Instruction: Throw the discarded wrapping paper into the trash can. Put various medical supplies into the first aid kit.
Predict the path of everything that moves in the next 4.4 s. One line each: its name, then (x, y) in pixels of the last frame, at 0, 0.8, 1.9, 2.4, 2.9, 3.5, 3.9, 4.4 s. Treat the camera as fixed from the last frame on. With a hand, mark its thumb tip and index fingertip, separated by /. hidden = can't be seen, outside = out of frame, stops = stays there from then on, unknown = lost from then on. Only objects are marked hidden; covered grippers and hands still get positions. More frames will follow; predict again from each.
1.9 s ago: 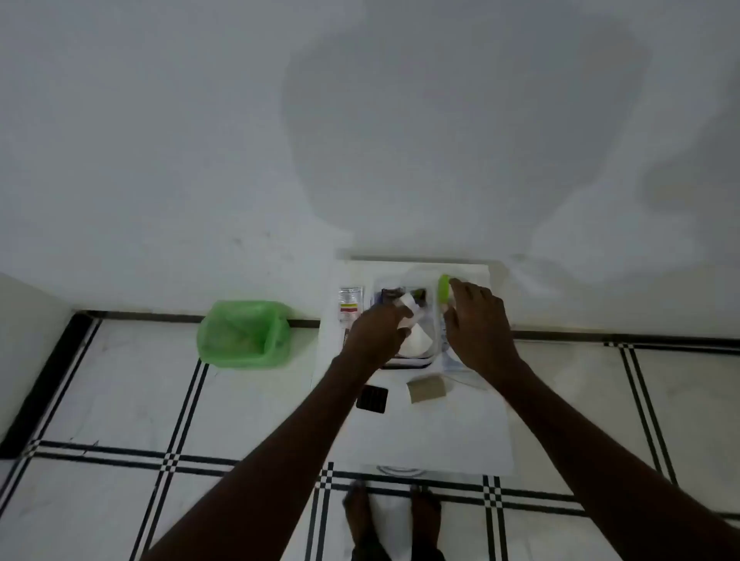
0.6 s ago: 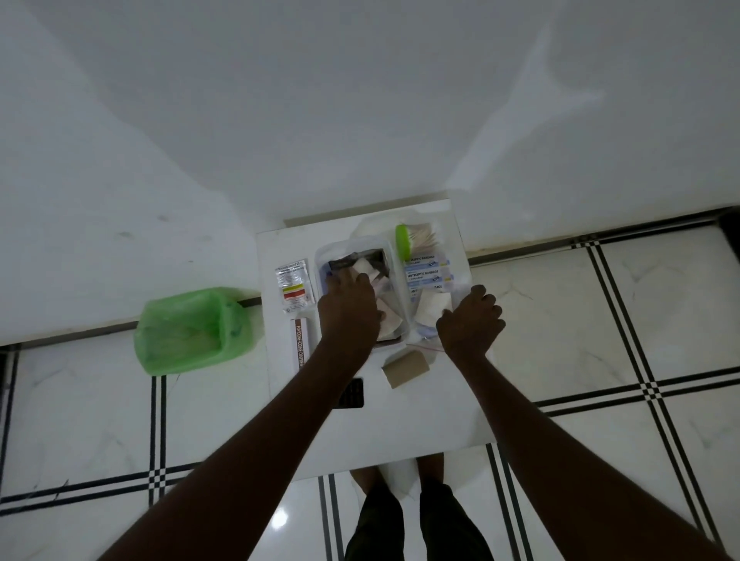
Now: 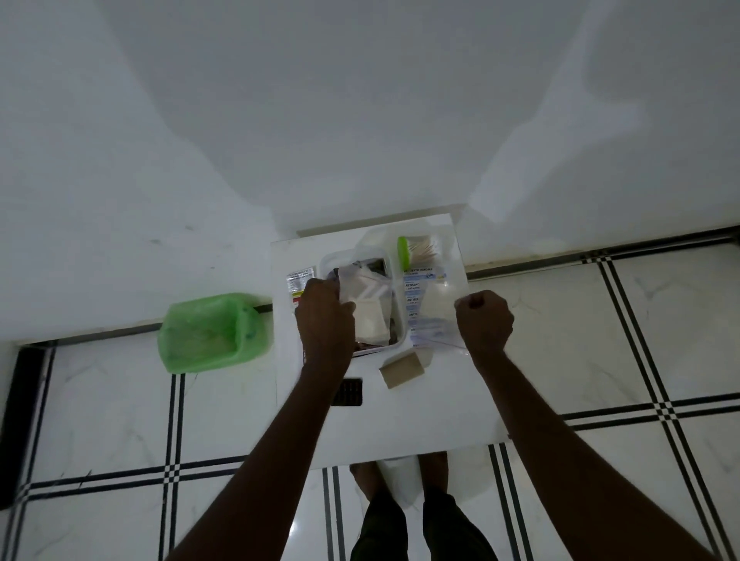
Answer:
white wrapping paper: (369, 315) (182, 341) (200, 343) (211, 343) (223, 343) stops
white wrapping paper: (438, 303) (205, 316) (205, 332) (218, 332) (231, 331) stops
beige bandage roll: (401, 370) hidden hidden hidden hidden (399, 370) (400, 369) (356, 309)
dark pill blister pack: (348, 392) (348, 392) (348, 392) (348, 392) (348, 392) (354, 390) (358, 389) (300, 353)
left hand: (352, 307)/(339, 292) (154, 352)/(156, 354) (185, 351)/(189, 348) (136, 321)/(143, 315) (229, 294)/(254, 282) (351, 383)/(360, 375) (356, 402)/(352, 382) (301, 355)/(296, 340)
right hand: (467, 302)/(466, 307) (218, 297)/(221, 299) (203, 339)/(206, 339) (161, 306)/(155, 308) (248, 272)/(242, 274) (374, 392)/(413, 363) (381, 384)/(417, 356) (345, 323)/(364, 303)

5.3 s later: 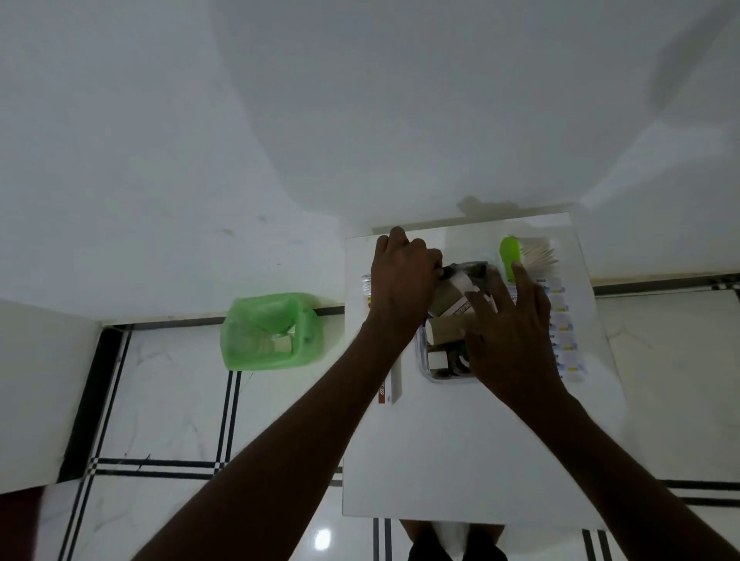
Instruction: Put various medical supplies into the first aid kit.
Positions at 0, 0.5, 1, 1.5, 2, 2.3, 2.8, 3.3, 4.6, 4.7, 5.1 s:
cotton swab jar with green lid: (527, 256) (527, 256) (524, 257) (515, 232) (449, 291) (455, 293) (464, 286) (463, 285) (447, 288) stops
long white and red ointment box: (386, 385) (386, 385) (383, 359) (381, 338) (376, 348) (376, 337) (505, 303) (494, 292) (485, 293) stops
left hand: (430, 274)/(425, 278) (436, 274)/(425, 268) (400, 344)/(397, 323) (393, 378)/(387, 351) (390, 370)/(380, 345) (386, 340)/(374, 322) (471, 325)/(458, 294) (464, 336)/(448, 280) (386, 306)/(357, 288) (388, 311)/(358, 289) (372, 296)/(368, 296)
right hand: (470, 336)/(479, 301) (465, 322)/(475, 307) (537, 285)/(531, 234) (513, 265)/(519, 205) (445, 313)/(439, 267) (449, 295)/(454, 268) (505, 278)/(520, 250) (490, 272)/(499, 237) (405, 301)/(413, 272) (391, 303)/(402, 271) (415, 295)/(425, 266)

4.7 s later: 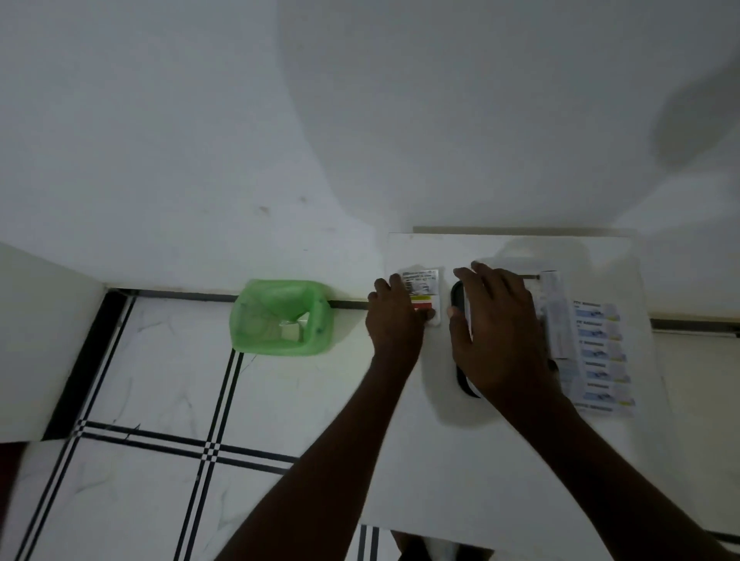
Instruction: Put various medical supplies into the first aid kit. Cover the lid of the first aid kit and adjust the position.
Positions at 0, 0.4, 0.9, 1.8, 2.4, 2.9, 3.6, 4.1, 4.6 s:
silver medicine packet with red and yellow stripes: (421, 296) (427, 290) (531, 325) (540, 358) hidden hidden hidden hidden hidden
strip of antiseptic bandages: (602, 356) (602, 356) (599, 341) (620, 354) (566, 334) (558, 335) (529, 335) stops
clear plastic first aid box: (515, 331) (515, 331) (515, 331) (515, 331) (515, 331) (515, 331) (495, 321) (503, 327) (493, 328)
black lid with first aid label: (458, 340) (458, 340) (458, 340) hidden hidden hidden (532, 341) (549, 280) (531, 323)
left hand: (431, 315)/(401, 287) (421, 297)/(415, 297) (523, 321)/(498, 277) (509, 314)/(510, 293) (486, 308)/(485, 287) (499, 323)/(481, 277) (451, 322)/(455, 313) (470, 323)/(465, 307) (464, 322)/(455, 305)
right hand: (454, 308)/(465, 275) (479, 303)/(490, 274) (578, 344)/(633, 332) (620, 340)/(626, 328) (558, 307)/(569, 293) (542, 329)/(570, 285) (551, 340)/(553, 347) (551, 322)/(562, 291) (584, 321)/(610, 299)

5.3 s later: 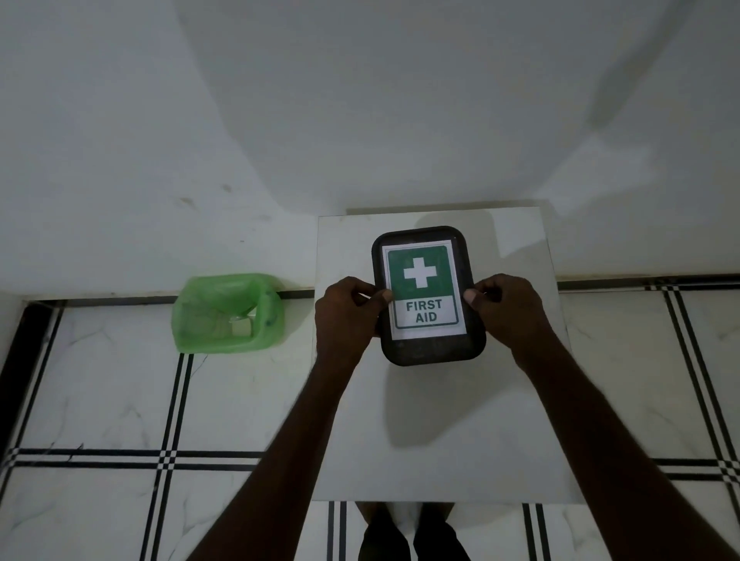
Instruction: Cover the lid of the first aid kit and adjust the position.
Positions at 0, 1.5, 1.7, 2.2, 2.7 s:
clear plastic first aid box: (427, 303) (429, 302) (430, 303) (430, 304) (445, 279)
black lid with first aid label: (427, 296) (429, 298) (430, 300) (430, 301) (445, 274)
left hand: (386, 292)/(376, 296) (389, 236)/(383, 251) (387, 235)/(386, 249) (390, 289)/(382, 293) (408, 276)/(407, 259)
right hand: (466, 291)/(472, 294) (451, 222)/(460, 253) (455, 225)/(462, 249) (462, 276)/(466, 288) (475, 276)/(472, 268)

